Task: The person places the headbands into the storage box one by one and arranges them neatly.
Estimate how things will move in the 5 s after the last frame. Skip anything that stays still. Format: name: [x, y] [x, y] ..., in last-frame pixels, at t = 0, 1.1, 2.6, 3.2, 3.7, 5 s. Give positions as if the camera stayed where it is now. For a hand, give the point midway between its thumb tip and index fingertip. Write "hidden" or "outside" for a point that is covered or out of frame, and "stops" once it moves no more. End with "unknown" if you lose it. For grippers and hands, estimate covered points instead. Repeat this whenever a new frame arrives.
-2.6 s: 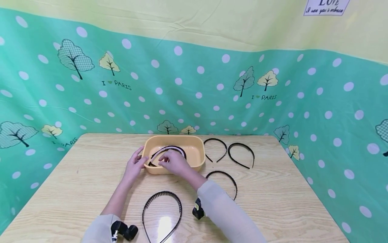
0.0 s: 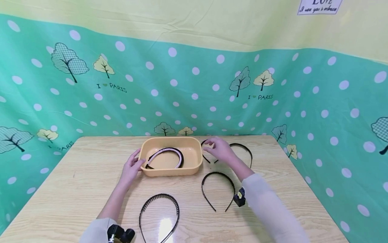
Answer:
right hand: [202, 147] [227, 148] [251, 158] [249, 161] [248, 164] [244, 167]

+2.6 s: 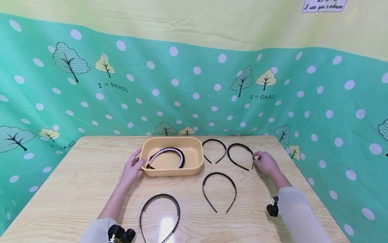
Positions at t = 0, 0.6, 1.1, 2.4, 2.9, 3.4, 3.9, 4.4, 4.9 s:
black toothed headband: [241, 156] [241, 156] [241, 155] [241, 155] [240, 154] [240, 152] [240, 150] [239, 148] [236, 147]
right hand: [253, 159] [251, 162] [250, 165] [245, 167] [243, 166] [243, 162] [243, 159] [242, 158] [238, 156]

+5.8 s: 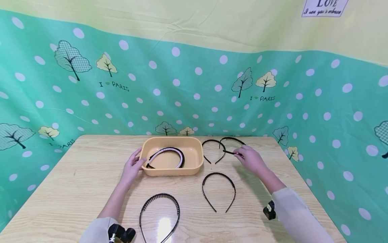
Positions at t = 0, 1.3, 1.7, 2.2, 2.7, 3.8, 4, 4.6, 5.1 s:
black toothed headband: [232, 146] [226, 144] [224, 144] [220, 143] [216, 143] [206, 143] [203, 143] [197, 143] [192, 145]
right hand: [233, 155] [227, 152] [225, 151] [221, 151] [217, 151] [206, 151] [203, 151] [195, 153] [190, 154]

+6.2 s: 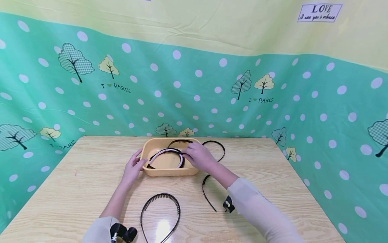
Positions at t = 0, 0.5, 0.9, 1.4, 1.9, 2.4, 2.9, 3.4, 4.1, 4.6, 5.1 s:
black toothed headband: [182, 146] [176, 148] [172, 149] [169, 151] [168, 153] [166, 154] stops
right hand: [180, 155] [175, 154] [172, 156] [167, 159] [164, 161] [161, 163] [160, 164] [159, 165] [164, 160] [186, 146] [211, 143]

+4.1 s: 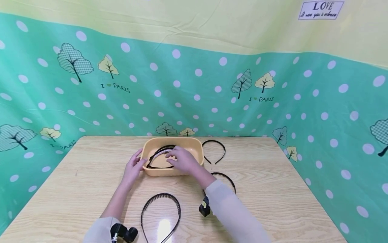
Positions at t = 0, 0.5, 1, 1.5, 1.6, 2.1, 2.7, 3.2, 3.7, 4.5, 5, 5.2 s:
right hand: [164, 160] [186, 146] [211, 143] [223, 145] [224, 146] [224, 148] [223, 151] [225, 152] [228, 152] [228, 148] stops

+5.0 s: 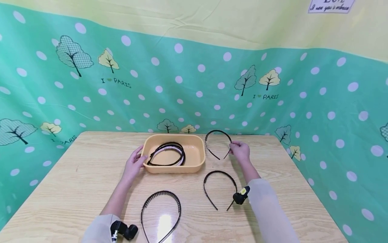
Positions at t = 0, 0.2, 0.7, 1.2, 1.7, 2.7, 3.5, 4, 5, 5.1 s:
thin black headband: [218, 144] [219, 144] [218, 141] [213, 140] [208, 140] [199, 139] [194, 141] [188, 141] [178, 143] [177, 144]
right hand: [229, 144] [231, 144] [229, 142] [224, 141] [219, 140] [209, 142] [205, 143] [198, 143] [187, 144] [186, 145]

